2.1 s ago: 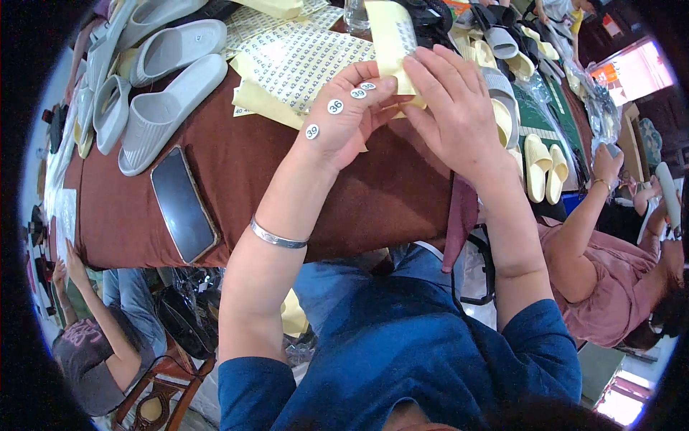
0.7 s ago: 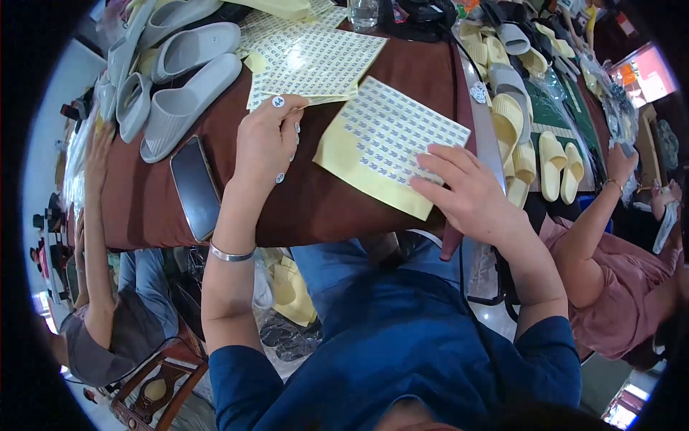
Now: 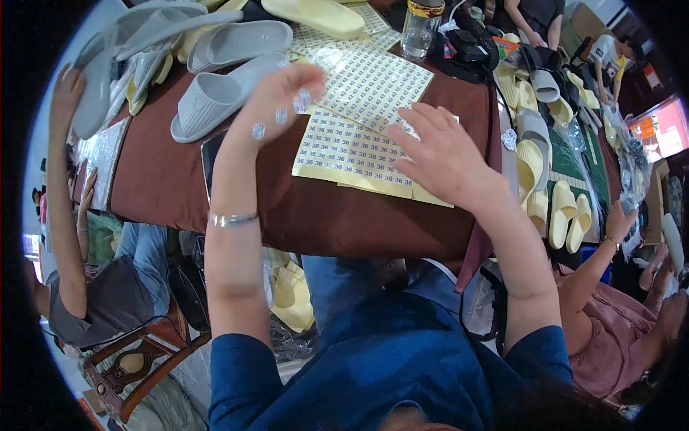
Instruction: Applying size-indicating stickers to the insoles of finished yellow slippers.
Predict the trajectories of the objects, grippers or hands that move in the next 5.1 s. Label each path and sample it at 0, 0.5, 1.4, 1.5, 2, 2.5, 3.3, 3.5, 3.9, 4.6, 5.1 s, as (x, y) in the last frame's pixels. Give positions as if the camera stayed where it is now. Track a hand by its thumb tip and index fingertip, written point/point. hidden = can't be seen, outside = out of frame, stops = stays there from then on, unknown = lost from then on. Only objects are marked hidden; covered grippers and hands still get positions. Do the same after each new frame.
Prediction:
partly used size 42 sticker sheet: (318, 45) (331, 51) (351, 30) (383, 53) (440, 82) (456, 94) (464, 147) (466, 152) (489, 156) (448, 86) (454, 86)
round 42 sticker: hidden hidden hidden hidden hidden (419, 98) (433, 110) (437, 110) (411, 113) (386, 90) (399, 102)
round 36 sticker: (281, 115) (260, 89) (216, 32) (273, 53) (344, 113) (363, 135) (371, 149) (373, 153) (382, 166) (376, 146) (384, 157)
round 39 sticker: (305, 97) (300, 75) (291, 34) (290, 29) (366, 95) (391, 115) (399, 134) (402, 138) (409, 147) (399, 122) (407, 132)
left hand: (319, 97)/(321, 81) (324, 69)/(305, 50) outside (291, 15)/(284, 11) (381, 84)/(375, 73) (410, 105)/(412, 101) (419, 127)/(423, 123) (420, 131)/(423, 126) (409, 140)/(424, 131) (416, 108)/(418, 96) (418, 122)/(426, 102)
right hand: (400, 162)/(394, 131) (389, 174)/(392, 144) (384, 174)/(387, 143) (384, 175)/(387, 143) (408, 155)/(415, 139) (424, 124)/(430, 106) (440, 126)/(442, 120) (441, 122)/(444, 114) (424, 132)/(423, 117) (443, 118)/(446, 105) (436, 119)/(440, 101)

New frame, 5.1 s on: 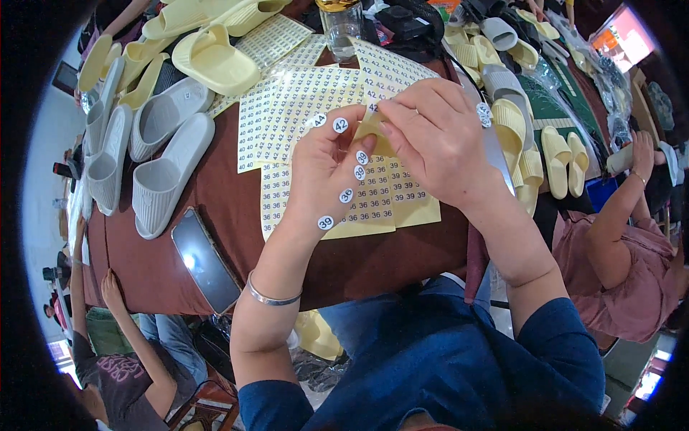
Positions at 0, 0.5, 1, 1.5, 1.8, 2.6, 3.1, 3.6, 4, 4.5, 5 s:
size 42 sticker sheet: (312, 99) (312, 99) (312, 99) (312, 99) (312, 99) (312, 99) (312, 99) (323, 121) (316, 101) (346, 57) (343, 94)
partly used size 42 sticker sheet: (396, 86) (392, 90) (393, 91) (402, 99) (399, 91) (392, 104) (287, 72) (264, 94) (218, 98) (263, 106) (260, 129)
round 42 sticker: (340, 125) (355, 136) (356, 134) (363, 133) (364, 125) (342, 120) (204, 103) (171, 118) hidden hidden hidden
round 42 sticker: (374, 107) (382, 117) (380, 116) (387, 116) (347, 160) (304, 159) (194, 153) (167, 163) (170, 161) (174, 160) (178, 159)
round 36 sticker: (346, 195) (353, 206) (355, 203) (361, 202) (354, 197) (337, 182) (221, 148) (187, 154) (180, 158) (173, 163) (201, 155)
round 39 sticker: (362, 157) (368, 168) (368, 166) (374, 166) (369, 162) (358, 153) (231, 114) (192, 120) (197, 127) (203, 134) (208, 141)
left hand: (370, 140)/(372, 112) (370, 153)/(376, 125) (371, 150)/(376, 124) (375, 149)/(379, 122) (374, 154)/(376, 132) (371, 145)/(375, 127) (249, 99)/(240, 84) (201, 108)/(192, 98) (160, 130)/(163, 103) (189, 123)/(196, 105) (211, 137)/(209, 126)
right hand: (389, 131)/(385, 110) (399, 139)/(394, 123) (394, 136)/(391, 122) (405, 135)/(397, 120) (377, 173)/(363, 155) (412, 110)/(410, 99) (404, 117)/(406, 107) (364, 170)/(358, 150) (370, 141)/(368, 133) (407, 89)/(409, 81) (410, 104)/(406, 92)

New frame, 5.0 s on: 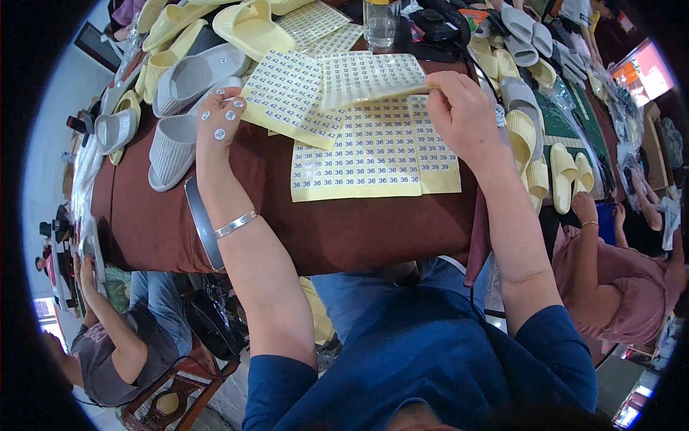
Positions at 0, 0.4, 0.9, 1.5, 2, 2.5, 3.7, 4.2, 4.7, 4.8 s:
pair of yellow slippers: (521, 137) (521, 137) (525, 154) (558, 110) (414, 153) (393, 162) (406, 167) (394, 171) (400, 168) (400, 166)
round 42 sticker: hidden hidden hidden hidden (261, 56) (348, 75) (377, 94) (381, 95) (379, 89) (366, 87)
round 42 sticker: (206, 115) (206, 115) (207, 116) (208, 116) (244, 104) (314, 121) (337, 130) (344, 131) (341, 125) (331, 123)
round 36 sticker: (229, 115) (214, 119) (211, 126) (236, 120) (280, 108) (343, 142) (358, 163) (361, 169) (393, 159) (431, 171)
round 39 sticker: (238, 103) (240, 100) (242, 95) (245, 89) (289, 71) (367, 110) (390, 147) (395, 147) (391, 137) (380, 132)
left hand: (242, 100)/(241, 91) (224, 98)/(220, 86) (226, 88)/(222, 80) (247, 79)/(245, 69) (294, 59)/(294, 49) (376, 95)/(367, 72) (400, 142)/(391, 92) (389, 138)/(397, 94) (394, 127)/(393, 92) (393, 125)/(383, 93)
right hand: (434, 92)/(432, 82) (444, 90)/(452, 83) (487, 150)/(490, 135) (553, 101)/(563, 95) (426, 159)/(431, 120) (417, 145)/(420, 131) (419, 161)/(419, 152) (379, 179)/(378, 166) (405, 178)/(405, 170) (438, 182)/(440, 175)

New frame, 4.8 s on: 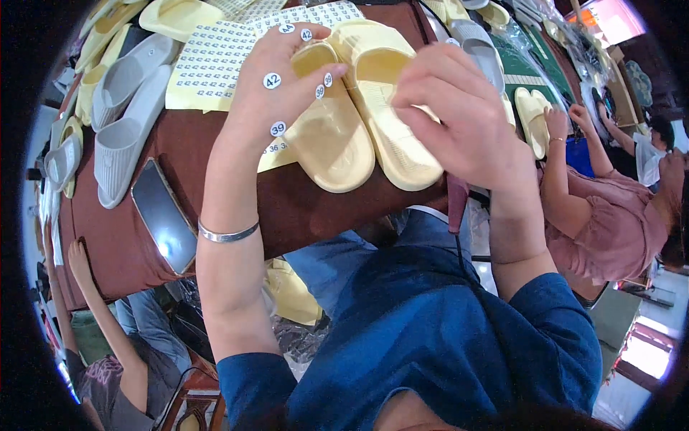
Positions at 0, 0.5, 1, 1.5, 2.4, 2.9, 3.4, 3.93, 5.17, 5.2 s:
pair of yellow slippers: (355, 108) (359, 108) (360, 106) (362, 107) (359, 94) (190, 43) (84, 205) (95, 189) stops
pair of yellow slippers: hidden hidden hidden hidden (557, 124) (557, 124) (557, 124) (557, 124) (486, 69) (473, 73)
round 42 sticker: (306, 34) (307, 34) (309, 34) (311, 36) (353, 76) (341, 72) (329, 68) (313, 63) (270, 33) (263, 35)
round 42 sticker: (271, 81) (270, 79) (271, 79) (273, 82) (328, 120) (138, 121) (193, 118) (281, 124) (246, 93) (240, 97)
round 36 sticker: (393, 106) (423, 146) (420, 143) (415, 142) (415, 135) hidden hidden hidden hidden hidden
round 39 sticker: (327, 80) (329, 78) (329, 78) (330, 79) (365, 122) (169, 68) (244, 79) (338, 106) (298, 61) (292, 61)
left hand: (341, 69)/(326, 38) (340, 65)/(325, 37) (343, 64)/(326, 37) (341, 65)/(325, 37) (383, 110)/(362, 61) (168, 31)/(169, 38) (69, 200)/(67, 197) (341, 80)/(341, 35) (309, 39)/(293, 24) (306, 38)/(290, 25)
right hand: (403, 117)/(404, 108) (432, 145)/(437, 142) (428, 143)/(431, 138) (424, 144)/(428, 137) (458, 136)/(454, 126) (455, 140)/(450, 117) (500, 111)/(501, 104) (483, 93)/(486, 88) (528, 59)/(541, 54) (513, 67)/(528, 60)

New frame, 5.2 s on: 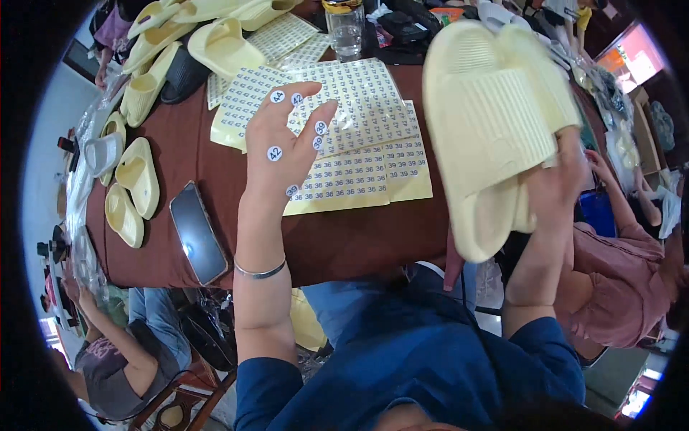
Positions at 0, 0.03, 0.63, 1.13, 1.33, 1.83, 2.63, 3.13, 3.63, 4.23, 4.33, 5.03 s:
pair of yellow slippers: (497, 135) (484, 140) (419, 176) (427, 174) (424, 176) (418, 173) (420, 175) (419, 174) (416, 172) (418, 175) (415, 171) (145, 144)
round 42 sticker: (297, 99) (291, 100) (329, 112) (353, 113) (357, 114) (336, 112) (350, 125) (350, 127) (349, 124) (383, 76) (381, 75) hidden
round 42 sticker: (274, 153) (270, 155) (279, 156) (305, 156) (310, 155) (291, 154) (306, 167) (304, 169) (305, 166) (332, 115) (337, 89) hidden
round 39 sticker: (321, 128) (316, 128) (338, 157) (364, 173) (359, 180) (448, 147) (484, 197) (477, 193) (477, 193) (476, 194) (483, 198) hidden
left hand: (330, 108)/(317, 92) (328, 107)/(315, 92) (365, 144)/(366, 104) (376, 166)/(380, 106) (378, 168)/(384, 110) (377, 153)/(373, 114) (389, 164)/(374, 120) (386, 166)/(374, 123) (383, 164)/(369, 120) (403, 123)/(398, 83) (401, 127)/(401, 87) (155, 185)/(162, 144)
right hand: (535, 128)/(548, 121) (518, 138)/(533, 130) (438, 162)/(446, 143) (379, 184)/(370, 168) (379, 185)/(372, 171) (458, 159)/(460, 151) (493, 199)/(497, 196) (486, 192)/(489, 191) (485, 195)/(485, 179) (487, 170)/(488, 148) (496, 165)/(497, 148) (534, 157)/(533, 157)

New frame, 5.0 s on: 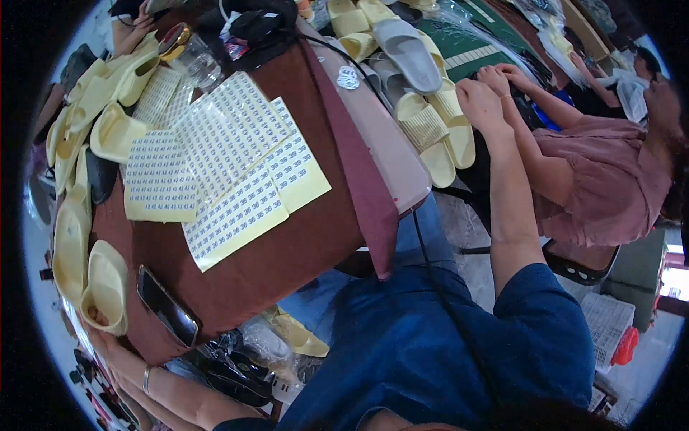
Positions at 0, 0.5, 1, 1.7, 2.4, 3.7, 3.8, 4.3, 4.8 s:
pair of yellow slippers: (91, 264) (109, 292) (110, 297) stops
pair of yellow slippers: (436, 131) (436, 131) (429, 129) (453, 140) (217, 189) (235, 202) (226, 208) (206, 214) (214, 206)
round 42 sticker: hidden hidden (162, 201) (163, 174) hidden (197, 160) (202, 161) (215, 156) (225, 151)
round 42 sticker: hidden hidden (161, 265) (167, 227) (132, 225) (196, 215) (197, 216) (213, 209) (226, 202)
left hand: (112, 295)/(102, 258) (91, 290)/(83, 280) (188, 205)/(166, 171) (180, 170)/(173, 154) (146, 175)/(138, 162) (236, 182)/(203, 138) (243, 183)/(210, 140) (254, 181)/(220, 138) (242, 181)/(227, 139)
right hand: (449, 87)/(449, 87) (424, 76)/(436, 68) (444, 136)/(449, 130) (472, 142)/(474, 133) (303, 104)/(309, 78) (364, 170)/(357, 144) (354, 170)/(348, 144) (254, 238)/(238, 225) (230, 263)/(221, 257)

